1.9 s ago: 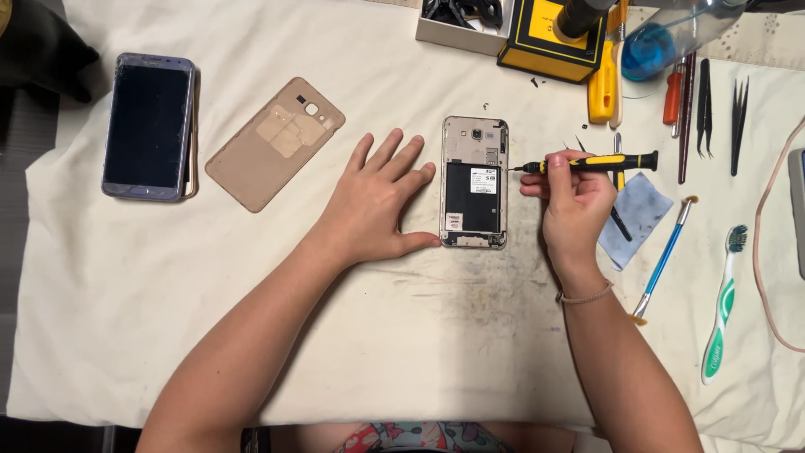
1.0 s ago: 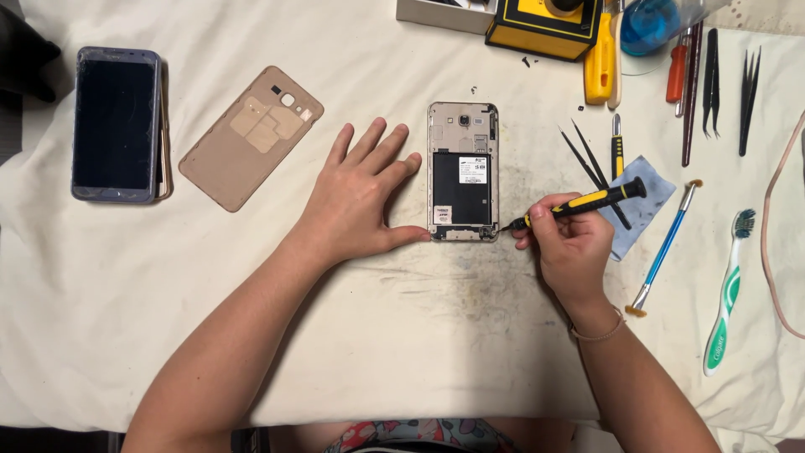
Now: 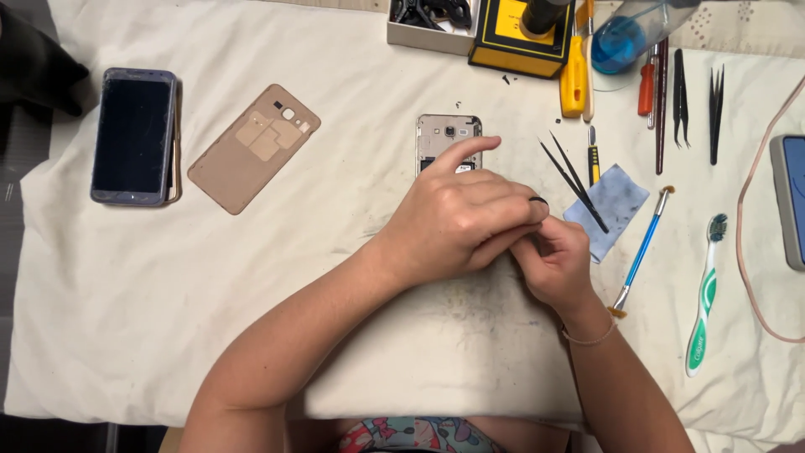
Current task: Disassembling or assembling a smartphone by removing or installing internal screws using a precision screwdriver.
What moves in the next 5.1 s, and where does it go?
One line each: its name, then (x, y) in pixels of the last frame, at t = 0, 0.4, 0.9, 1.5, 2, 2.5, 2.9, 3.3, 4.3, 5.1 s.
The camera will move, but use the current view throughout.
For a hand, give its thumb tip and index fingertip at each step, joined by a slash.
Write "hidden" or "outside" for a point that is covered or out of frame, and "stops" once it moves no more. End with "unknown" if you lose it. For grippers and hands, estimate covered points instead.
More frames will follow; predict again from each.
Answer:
black and yellow precision screwdriver: (536, 206) (535, 217) (525, 217) (524, 218) (531, 225) stops
left hand: (526, 209)/(534, 212) (534, 227)/(529, 228) (524, 228)/(523, 228) (522, 223)/(520, 226) (528, 232)/(529, 231) (528, 241)/(522, 236) (526, 234)/(521, 231) (526, 234)/(525, 227) (528, 232)/(527, 231) (529, 230)/(518, 235)
right hand: (514, 230)/(526, 249) (516, 233)/(513, 240) (493, 231)/(508, 221) (505, 236)/(503, 247) (500, 231)/(514, 214) (505, 240)/(503, 235) (503, 236)/(512, 246) (503, 229)/(501, 214) (500, 233)/(512, 227) (506, 233)/(521, 220)

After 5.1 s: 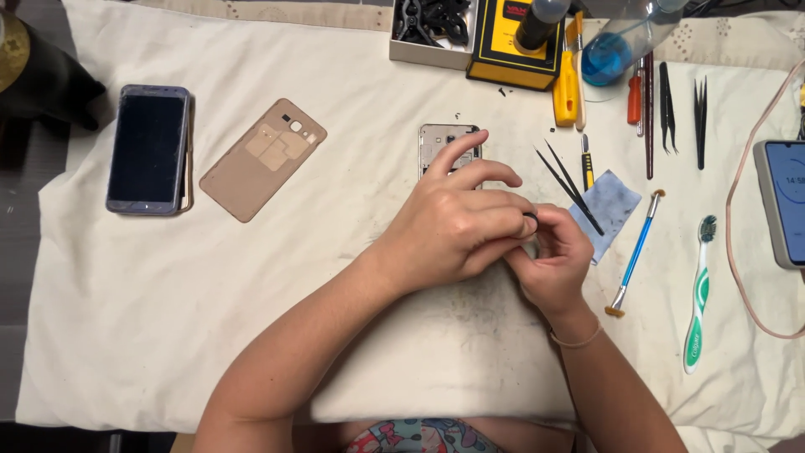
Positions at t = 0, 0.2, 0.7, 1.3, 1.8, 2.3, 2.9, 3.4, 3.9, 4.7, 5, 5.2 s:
black and yellow precision screwdriver: (528, 223) (526, 220) (527, 218) (546, 224) (529, 92) (520, 96) (509, 120) (509, 118) (508, 117) (516, 111) stops
left hand: (529, 225)/(519, 230) (527, 221)/(518, 225) (529, 220)/(521, 224) (489, 183)/(474, 98) (457, 178)/(442, 128) (457, 176)/(444, 131) (443, 142)/(437, 128) (437, 138)/(435, 123) (434, 135)/(437, 131) stops
right hand: (507, 233)/(521, 220) (511, 233)/(513, 223) (510, 235)/(513, 224) (500, 223)/(503, 221) (495, 95)/(497, 92) (490, 97)/(493, 95) (470, 119)/(476, 119) (473, 118)/(476, 118) (471, 118)/(474, 119) (476, 113)/(480, 117) stops

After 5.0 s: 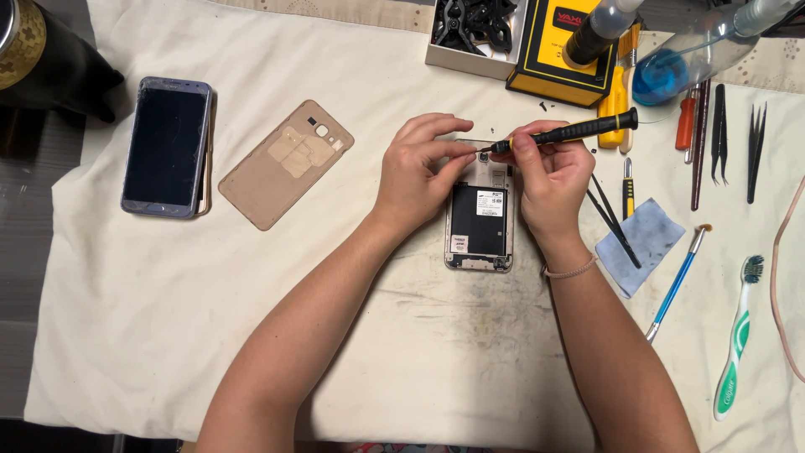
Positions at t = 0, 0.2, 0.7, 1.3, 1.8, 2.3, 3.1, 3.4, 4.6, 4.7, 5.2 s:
black and yellow precision screwdriver: (561, 135) (561, 133) (565, 135) (564, 134) (564, 136) (557, 138) (575, 232) (576, 233) (566, 249) (565, 249) (536, 249)
left hand: (471, 152)/(475, 150) (471, 152)/(474, 150) (475, 154)/(476, 154) (474, 155)/(475, 154) (475, 156)/(476, 153) (477, 164)/(476, 153) (475, 270)/(468, 232) (470, 253)/(466, 231) (467, 248)/(458, 244) (467, 249)/(457, 243) (530, 285)/(543, 232)
right hand: (519, 131)/(519, 135) (518, 132)/(521, 135) (521, 133)/(523, 135) (520, 134)/(521, 137) (519, 135)/(522, 138) (511, 140)/(518, 144) (532, 236)/(537, 238) (532, 237)/(537, 239) (515, 252)/(520, 254) (514, 252)/(519, 254) (502, 262)/(511, 261)

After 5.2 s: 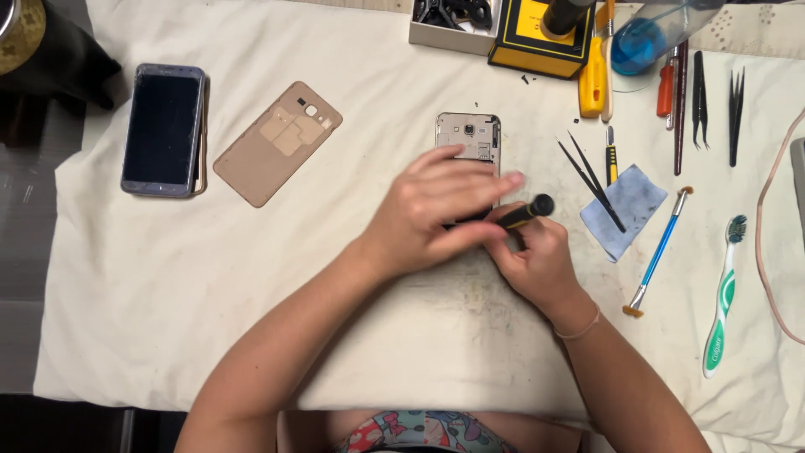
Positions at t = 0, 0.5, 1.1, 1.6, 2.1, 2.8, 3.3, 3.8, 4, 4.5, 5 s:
black and yellow precision screwdriver: (521, 215) (527, 229) (516, 225) (501, 217) (513, 219) (516, 216) (521, 225) (520, 229) (517, 225) (508, 214) (511, 211)
left hand: (508, 236)/(517, 183) (528, 248)/(532, 225) (525, 238)/(517, 234) (508, 231)/(506, 225) (521, 230)/(519, 226) (522, 224)/(520, 221) (534, 234)/(525, 233) (533, 245)/(515, 243) (526, 240)/(509, 238) (521, 226)/(503, 226) (462, 160)/(447, 105)
right hand: (488, 229)/(498, 228) (497, 233)/(507, 234) (492, 236)/(488, 234) (490, 226)/(490, 218) (486, 225)/(498, 228) (487, 226)/(486, 221) (483, 226)/(494, 214) (479, 230)/(488, 216) (482, 225)/(482, 224) (486, 234)/(492, 240) (484, 224)/(482, 218)

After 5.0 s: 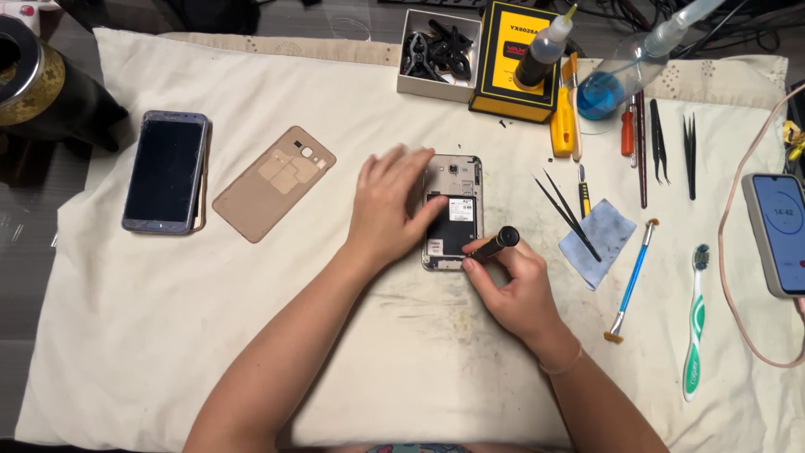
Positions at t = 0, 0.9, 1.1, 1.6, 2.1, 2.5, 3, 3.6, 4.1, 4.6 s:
black and yellow precision screwdriver: (493, 245) (515, 132) (516, 132) (526, 133) (534, 211) (522, 211) stops
left hand: (447, 199)/(431, 150) (459, 212)/(448, 166) (459, 211)/(447, 165) (458, 209)/(447, 167) (454, 218)/(446, 181) (454, 217)/(449, 203) (448, 210)/(448, 201) stops
right hand: (469, 258)/(467, 253) (479, 134)/(478, 130) (480, 135)/(478, 132) (491, 136)/(489, 133) (498, 204)/(495, 199) (481, 206)/(480, 198) stops

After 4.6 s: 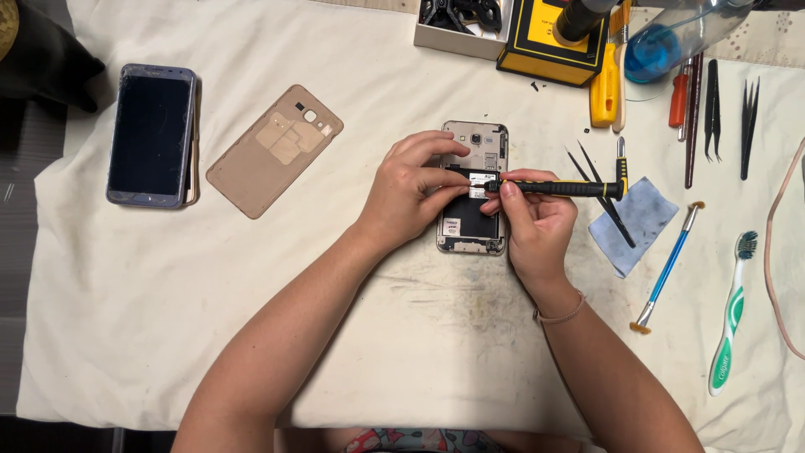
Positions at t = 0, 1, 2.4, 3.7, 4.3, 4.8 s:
black and yellow precision screwdriver: (552, 187) (552, 184) (529, 202) (507, 229) (513, 241) (510, 241)
left hand: (468, 186)/(468, 181) (470, 187)/(467, 187) (440, 257)/(447, 202) (501, 244)/(501, 236) (507, 253)/(500, 253) (504, 256)/(505, 250)
right hand: (506, 182)/(506, 176) (504, 183)/(506, 178) (477, 223)/(485, 222) (498, 239)/(491, 244) (488, 245)/(500, 224) (498, 249)/(488, 228)

